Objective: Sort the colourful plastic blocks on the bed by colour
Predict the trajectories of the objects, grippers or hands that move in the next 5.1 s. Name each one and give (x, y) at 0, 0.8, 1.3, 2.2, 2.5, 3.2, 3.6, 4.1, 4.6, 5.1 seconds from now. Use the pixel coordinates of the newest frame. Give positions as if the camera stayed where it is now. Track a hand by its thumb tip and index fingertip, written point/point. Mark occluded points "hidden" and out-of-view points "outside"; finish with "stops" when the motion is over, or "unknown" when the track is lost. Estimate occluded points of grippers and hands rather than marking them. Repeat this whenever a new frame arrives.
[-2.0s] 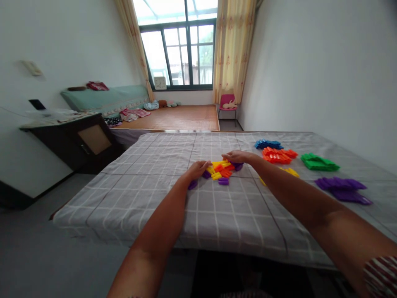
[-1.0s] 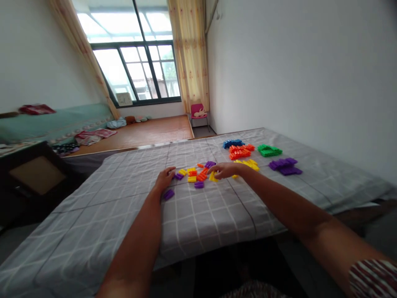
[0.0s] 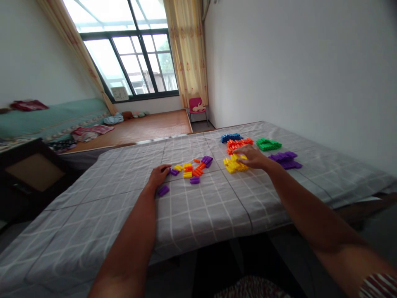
yellow plastic block: (187, 166) (187, 166) (182, 165) (243, 149) hidden hidden hidden hidden hidden hidden
yellow plastic block: (178, 168) (178, 168) (178, 168) (178, 168) (178, 168) (177, 170) (221, 159) (229, 161) hidden hidden
yellow plastic block: (187, 175) (187, 175) (187, 175) (187, 175) (187, 175) (187, 175) (187, 175) (187, 175) (189, 176) (204, 166)
left hand: (169, 169)/(172, 166) (172, 168)/(178, 163) (183, 169)/(185, 162) (228, 154)/(225, 148) (200, 161)/(201, 157) (174, 172)/(180, 169) (216, 159)/(214, 156) (230, 155)/(224, 155) (186, 177)/(188, 175) (203, 172)/(203, 164)
right hand: (238, 160)/(233, 153) (205, 172)/(203, 172) (214, 182)/(209, 182) (244, 147)/(241, 147) (247, 150)/(245, 154) (223, 170)/(217, 170) (258, 136)/(253, 134) (256, 139)/(251, 137) (253, 140)/(249, 139) (253, 141)/(248, 139)

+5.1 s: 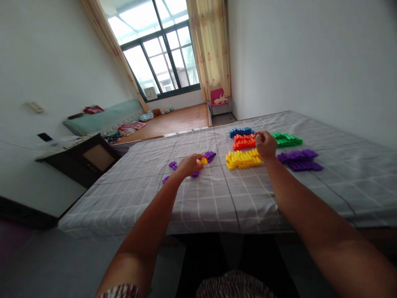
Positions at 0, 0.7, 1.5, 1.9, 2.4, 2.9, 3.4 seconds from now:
yellow plastic block: (203, 161) (221, 158) hidden hidden hidden hidden hidden
orange plastic block: (192, 163) (192, 163) (192, 163) (192, 163) (195, 162) (221, 145) hidden
left hand: (201, 166)/(203, 159) (222, 163)/(222, 157) (258, 159)/(257, 150) (229, 151)/(229, 146) (200, 166)/(199, 161) (220, 145)/(222, 139) (244, 133)/(244, 132)
right hand: (258, 136)/(255, 135) (259, 135)/(255, 134) (267, 132)/(263, 130) (264, 135)/(260, 133) (264, 135)/(260, 133) (267, 131)/(264, 129) (273, 132)/(270, 129)

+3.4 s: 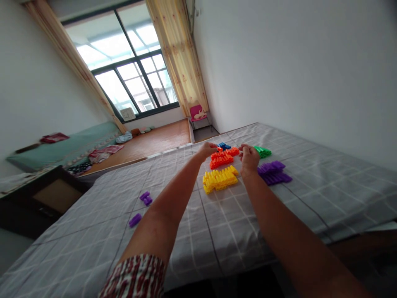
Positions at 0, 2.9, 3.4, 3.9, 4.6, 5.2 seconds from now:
orange plastic block: (168, 198) (168, 198) (168, 198) (168, 198) (164, 196) (212, 154)
left hand: (220, 151)/(219, 150) (227, 160)/(226, 156) (178, 171)/(181, 168) (176, 185)/(179, 178) (169, 200)/(171, 193) (214, 158)/(215, 154)

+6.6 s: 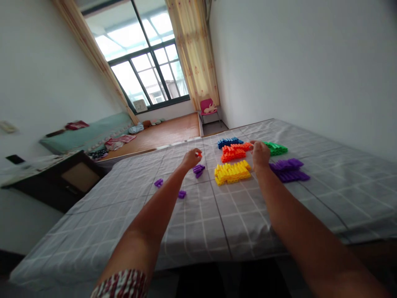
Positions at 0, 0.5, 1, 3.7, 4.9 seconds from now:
small orange plastic block: (199, 154) (228, 143) hidden hidden hidden
purple plastic block: (201, 168) hidden hidden hidden (203, 184)
left hand: (199, 159)/(201, 155) (228, 144)/(229, 141) (231, 143)/(228, 147) (239, 156)/(246, 146) (181, 194)/(186, 188)

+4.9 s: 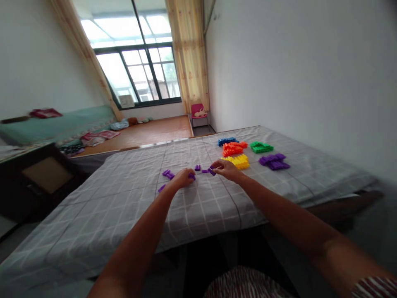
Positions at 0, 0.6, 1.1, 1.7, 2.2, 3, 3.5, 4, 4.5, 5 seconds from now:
purple plastic block: (192, 176) (194, 174) (264, 169) (270, 168) hidden hidden hidden hidden hidden hidden
purple plastic block: (212, 171) (287, 161) hidden hidden hidden hidden hidden hidden hidden hidden
purple plastic block: (171, 176) (171, 176) (171, 176) (171, 176) (171, 178) (176, 179) (202, 185) (266, 160) (290, 157) hidden
purple plastic block: (167, 173) (167, 173) (167, 173) (167, 173) (166, 174) (165, 177) (164, 176) (191, 157) (270, 162) (266, 163)
left hand: (192, 181)/(195, 176) (197, 177)/(197, 172) (263, 174)/(264, 169) (266, 174)/(267, 168) (172, 180)/(175, 176) (167, 179)/(167, 174) (166, 178)/(167, 174) (191, 161)/(192, 158) (272, 167)/(274, 162) (269, 167)/(270, 162)
right hand: (214, 171)/(213, 168) (289, 161)/(291, 161) (297, 158)/(291, 161) unknown

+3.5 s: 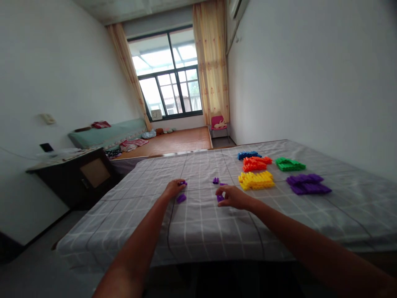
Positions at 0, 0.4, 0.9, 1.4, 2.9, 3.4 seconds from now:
purple plastic block: (220, 198) (294, 179) (327, 178) hidden hidden hidden
purple plastic block: (184, 184) (211, 168) (302, 181) (297, 182) hidden hidden
purple plastic block: (181, 199) (181, 199) (181, 199) (181, 199) hidden (212, 182)
purple plastic block: (216, 180) (216, 180) (216, 180) (216, 180) hidden (253, 178)
left hand: (185, 186)/(186, 182) (210, 172)/(211, 168) (304, 188)/(307, 182) (300, 188)/(301, 182) unknown
right hand: (220, 205)/(218, 196) (295, 175)/(294, 172) (327, 184)/(321, 175) (328, 180)/(325, 178) unknown

